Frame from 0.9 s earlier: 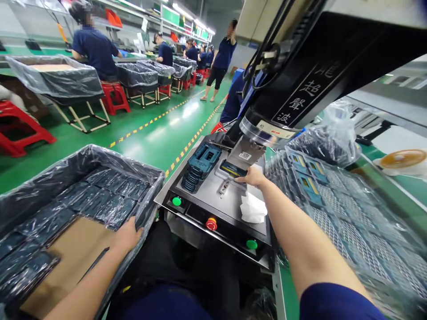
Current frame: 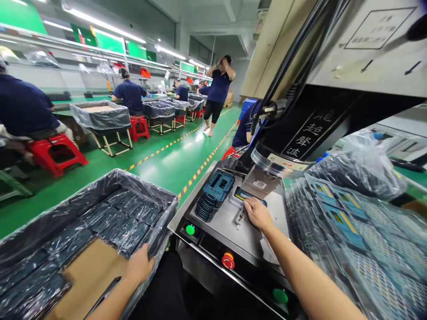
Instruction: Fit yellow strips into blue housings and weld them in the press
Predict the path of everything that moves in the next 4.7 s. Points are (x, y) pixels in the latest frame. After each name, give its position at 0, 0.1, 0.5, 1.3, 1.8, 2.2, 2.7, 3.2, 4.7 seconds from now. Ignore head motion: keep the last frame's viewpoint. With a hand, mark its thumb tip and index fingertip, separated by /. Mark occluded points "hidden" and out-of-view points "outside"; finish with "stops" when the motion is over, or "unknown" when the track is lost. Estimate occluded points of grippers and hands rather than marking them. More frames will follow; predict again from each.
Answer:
blue housing with yellow strip: (249, 197) (248, 196) (248, 199) (248, 199) (248, 199) (248, 199) (248, 199) (247, 197) (209, 310)
left hand: (152, 255)/(149, 247) (152, 255)/(149, 246) (158, 254)/(156, 238) (185, 254)/(183, 235) (156, 246)/(146, 234) (156, 246)/(146, 236) (158, 247)/(150, 237) (157, 247)/(150, 238) (211, 293)/(204, 287)
right hand: (245, 202)/(241, 204) (244, 202)/(241, 202) (249, 237)/(250, 227) (251, 300)/(263, 285) (254, 307)/(245, 301) (252, 306)/(243, 300) (261, 243)/(258, 238) (251, 205)/(253, 201) (219, 302)/(216, 296)

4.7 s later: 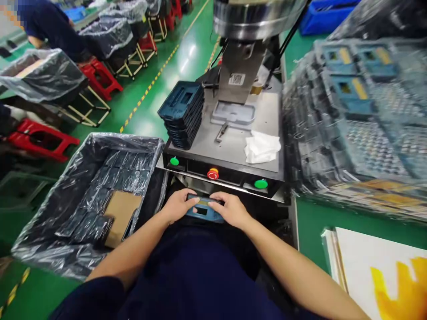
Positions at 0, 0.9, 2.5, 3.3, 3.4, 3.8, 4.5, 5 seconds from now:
blue housing with yellow strip: (204, 209) (204, 205) (395, 94) (399, 97) stops
blue plastic housing: (181, 100) (181, 100) (181, 100) hidden hidden hidden (182, 203) (193, 207)
yellow strip: hidden hidden hidden hidden hidden hidden outside (221, 204)
left hand: (201, 199)/(197, 198) (194, 190)/(193, 186) (168, 188)/(167, 185) unknown
right hand: (209, 203)/(208, 200) (213, 195)/(207, 193) (388, 93)/(410, 100) outside outside outside (423, 258)/(423, 242) (230, 193)/(232, 191)

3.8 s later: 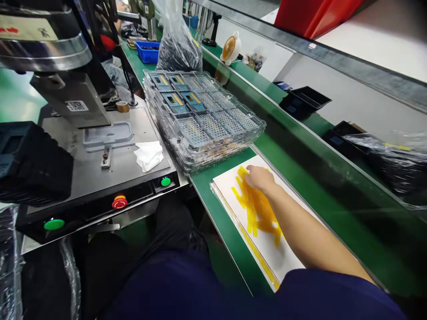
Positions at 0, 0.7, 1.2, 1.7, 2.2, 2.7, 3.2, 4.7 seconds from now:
blue plastic housing: hidden (92, 262) (110, 251) (104, 252) (102, 260) (118, 245) (106, 240) (111, 130)
yellow strip: hidden (236, 165) (121, 230) (94, 243) (95, 237) (79, 262) (90, 257) (103, 134)
right hand: (248, 178)/(247, 173) (236, 170)/(235, 162) (131, 210)/(136, 205) (119, 230)/(123, 223) (129, 226)/(121, 222) (116, 254)/(102, 259) (116, 262)/(108, 258) (122, 137)/(122, 130)

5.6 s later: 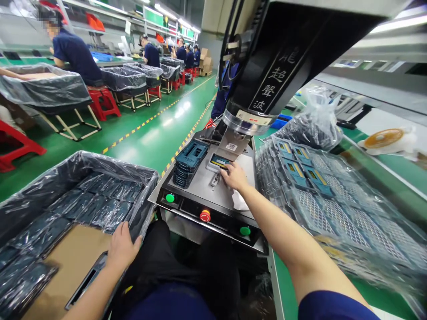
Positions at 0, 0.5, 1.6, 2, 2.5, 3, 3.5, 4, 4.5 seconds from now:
blue plastic housing: (222, 163) (226, 164) (226, 164) (226, 164) (226, 164) (224, 162) (220, 178) (192, 243) (190, 248)
yellow strip: (219, 164) (223, 165) hidden hidden hidden (220, 163) (209, 194) (193, 237) (192, 239)
left hand: (138, 233)/(127, 222) (181, 218)/(178, 201) (143, 219)/(133, 216) (143, 220)/(135, 218) (142, 220)/(136, 217) (142, 222)/(138, 216) (143, 217)/(138, 210) (188, 233)/(185, 233) unknown
right hand: (222, 169)/(222, 167) (238, 225)/(236, 230) (239, 232)/(234, 230) (242, 212)/(238, 211) (229, 172)/(234, 169) (226, 166)/(226, 168) (228, 188)/(228, 188) (199, 239)/(199, 238) (197, 239)/(193, 238)

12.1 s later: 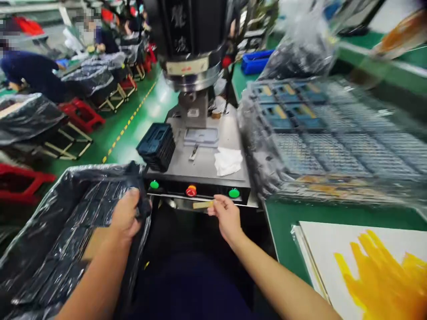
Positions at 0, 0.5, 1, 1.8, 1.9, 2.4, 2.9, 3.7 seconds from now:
blue plastic housing: (138, 191) (172, 225) (186, 225) (178, 217) (178, 218) (195, 168) (197, 153) (199, 134)
yellow strip: (203, 204) (196, 206) (175, 219) (173, 223) (173, 223) (192, 173) (194, 157) (197, 138)
left hand: (143, 191)/(141, 191) (173, 219)/(171, 213) (166, 208)/(185, 211) (162, 209)/(180, 208) (162, 209)/(180, 207) (153, 211)/(150, 203) (144, 217)/(136, 212) (143, 218)/(136, 214)
right hand: (212, 200)/(213, 198) (203, 207)/(208, 202) (187, 234)/(177, 230) (178, 241)/(176, 221) (179, 241)/(178, 219) (201, 183)/(199, 162) unknown

